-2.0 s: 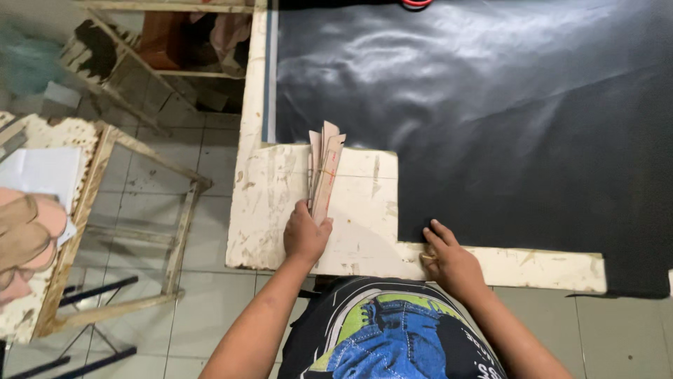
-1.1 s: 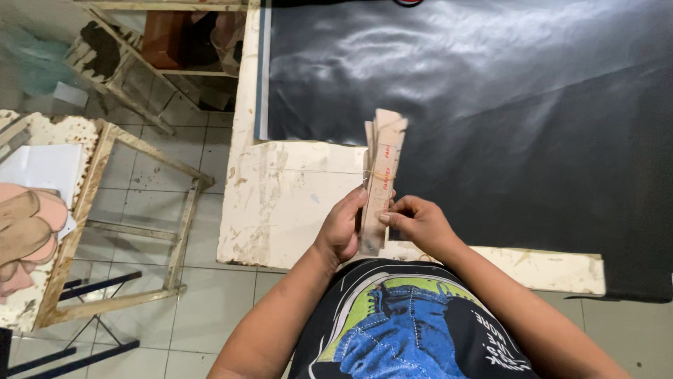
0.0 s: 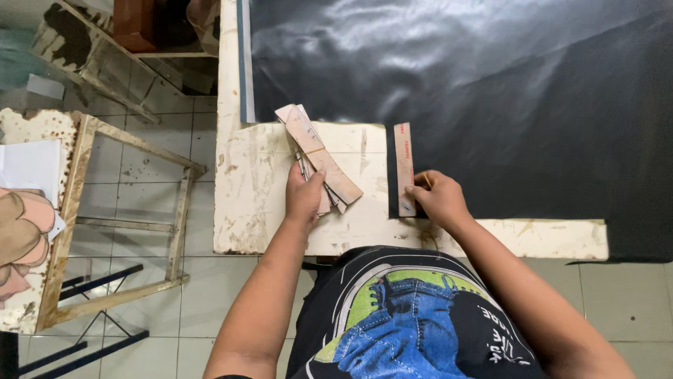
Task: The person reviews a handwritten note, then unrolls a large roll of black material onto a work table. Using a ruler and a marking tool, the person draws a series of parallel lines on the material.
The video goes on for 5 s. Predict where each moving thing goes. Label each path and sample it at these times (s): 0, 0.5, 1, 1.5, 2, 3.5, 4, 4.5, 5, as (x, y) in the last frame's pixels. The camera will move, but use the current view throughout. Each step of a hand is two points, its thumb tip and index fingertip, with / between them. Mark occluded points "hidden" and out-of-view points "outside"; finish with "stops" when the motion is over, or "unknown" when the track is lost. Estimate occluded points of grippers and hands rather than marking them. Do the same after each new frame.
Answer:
thin yellow marking pen: (415, 185) (423, 179) (417, 183) (417, 182) (418, 185) (406, 166) (405, 151) (407, 126) (425, 131)
left hand: (322, 169)/(315, 154) (383, 202)/(385, 170) (387, 200)/(387, 168) (389, 201)/(389, 168) (389, 201)/(389, 170) (423, 209)/(406, 174) (426, 198)/(418, 186) (424, 189)/(428, 180) (412, 215)/(412, 164)
right hand: (409, 188)/(415, 182) (413, 189)/(412, 164) (407, 194)/(405, 167) (408, 194)/(406, 167) (407, 195)/(405, 169) (402, 170)/(404, 170) (399, 154)/(404, 153) (402, 121)/(403, 116) (421, 128)/(423, 124)

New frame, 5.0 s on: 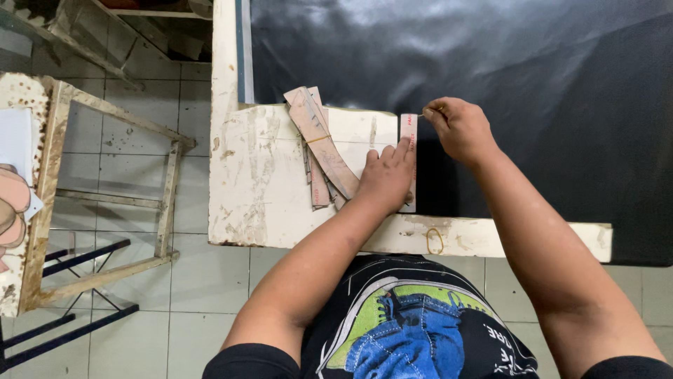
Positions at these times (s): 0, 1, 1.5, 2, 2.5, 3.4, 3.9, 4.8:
thin yellow marking pen: (427, 114) (420, 210) (413, 204) (428, 155) (441, 177) hidden hidden hidden
left hand: (408, 199)/(411, 147) (408, 194)/(411, 145) (407, 167)/(412, 152) (407, 174)/(408, 149) (392, 191)/(396, 150) (396, 190)/(400, 149) (398, 190)/(401, 150) (404, 198)/(401, 153)
right hand: (424, 110)/(426, 106) (425, 218)/(424, 211) (415, 207)/(414, 201) (438, 149)/(438, 148) (431, 191)/(434, 171) (415, 198)/(416, 169) stops

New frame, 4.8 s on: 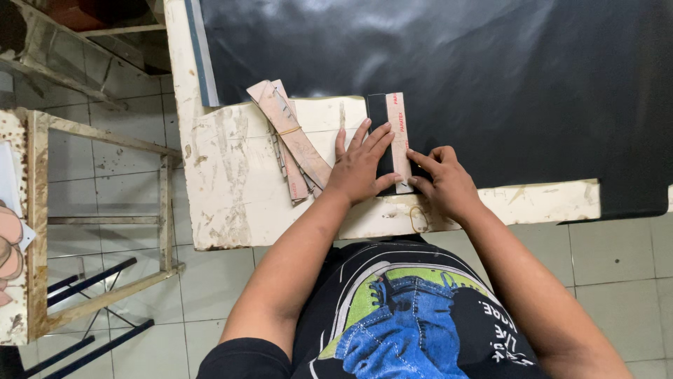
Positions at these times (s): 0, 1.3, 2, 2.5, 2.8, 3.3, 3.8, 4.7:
straight cardboard ruler strip with red print: (400, 143) (404, 150) (406, 148) (406, 146) (402, 144) (399, 141) (431, 158) (410, 149)
thin yellow marking pen: hidden (403, 94) (416, 96) (426, 193) (423, 195) hidden hidden (431, 159)
left hand: (400, 180)/(391, 136) (405, 186)/(400, 142) (407, 185)/(402, 140) (407, 184)/(402, 139) (405, 182)/(399, 136) (398, 180)/(379, 123) (384, 169)/(372, 127) (403, 175)/(403, 137)
right hand: (412, 182)/(410, 154) (404, 88)/(402, 89) (416, 90)/(417, 87) (432, 198)/(432, 193) (426, 201)/(426, 195) (411, 168)/(390, 154) (437, 170)/(453, 154) (417, 169)/(423, 154)

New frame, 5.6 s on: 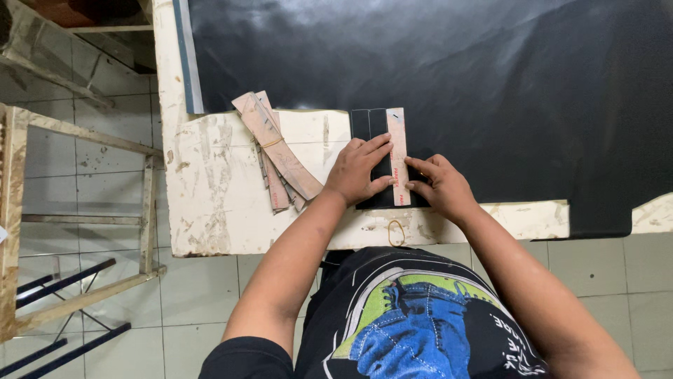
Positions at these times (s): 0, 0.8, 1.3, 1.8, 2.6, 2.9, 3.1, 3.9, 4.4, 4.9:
thin yellow marking pen: hidden hidden (415, 169) (406, 108) (415, 111) (414, 115) (416, 160) (419, 197) (421, 214) (409, 216)
left hand: (391, 182)/(390, 144) (390, 184)/(390, 147) (395, 193)/(393, 148) (398, 194)/(396, 153) (400, 197)/(397, 153) (399, 197)/(396, 154) (400, 196)/(396, 154) (397, 195)/(393, 151) (397, 194)/(394, 152) (398, 189)/(396, 151)
right hand: (408, 186)/(407, 159) (407, 188)/(406, 162) (412, 177)/(409, 162) (412, 98)/(410, 103) (416, 106)/(420, 106) (416, 113)/(420, 113) (420, 161)/(422, 157) (424, 200)/(424, 196) (428, 218)/(428, 214) (412, 224)/(411, 218)

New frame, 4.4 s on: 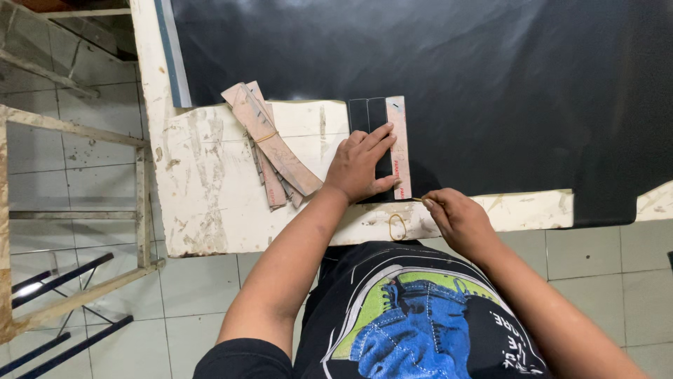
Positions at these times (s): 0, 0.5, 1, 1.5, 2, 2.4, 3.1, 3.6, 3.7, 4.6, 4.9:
thin yellow marking pen: (420, 200) (407, 202) (406, 173) hidden hidden hidden hidden (420, 118) (412, 103) stops
left hand: (396, 181)/(392, 138) (396, 175)/(394, 136) (394, 162)/(395, 134) (405, 173)/(404, 126) (394, 174)/(393, 131) (399, 178)/(394, 134) (398, 181)/(401, 140) (399, 182)/(401, 145) (400, 183)/(402, 146) (403, 187)/(405, 152) (404, 188)/(404, 153)
right hand: (427, 204)/(427, 200) (411, 211)/(410, 205) (410, 176)/(413, 174) (423, 190)/(427, 162) (411, 198)/(413, 168) (412, 199)/(414, 169) (412, 201)/(413, 171) (432, 112)/(428, 112) (421, 98)/(416, 99) (413, 93)/(414, 94) (414, 97)/(416, 96)

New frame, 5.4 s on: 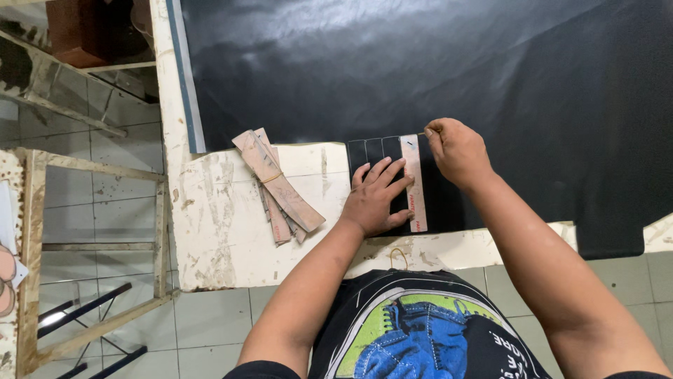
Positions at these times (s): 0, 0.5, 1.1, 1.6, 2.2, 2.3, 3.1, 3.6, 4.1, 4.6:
straight cardboard ruler strip with red print: (414, 183) (414, 183) (413, 179) (413, 178) (424, 170) (422, 165) (404, 160) (409, 162) stops
thin yellow marking pen: (425, 132) (432, 210) (434, 228) (422, 230) (465, 194) hidden hidden hidden hidden hidden
left hand: (410, 215)/(410, 179) (410, 215)/(410, 178) (409, 212)/(410, 175) (409, 211)/(410, 175) (418, 202)/(419, 159) (417, 196)/(416, 152) (400, 194)/(397, 150) (406, 196)/(403, 152) (406, 198)/(403, 154) (408, 193)/(404, 154)
right hand: (428, 129)/(430, 128) (436, 215)/(437, 209) (440, 234)/(441, 228) (426, 239)/(425, 233) (462, 202)/(461, 187) (446, 204)/(448, 178) (415, 207)/(415, 170) (420, 209)/(420, 173) (422, 211)/(421, 173) (423, 216)/(421, 175)

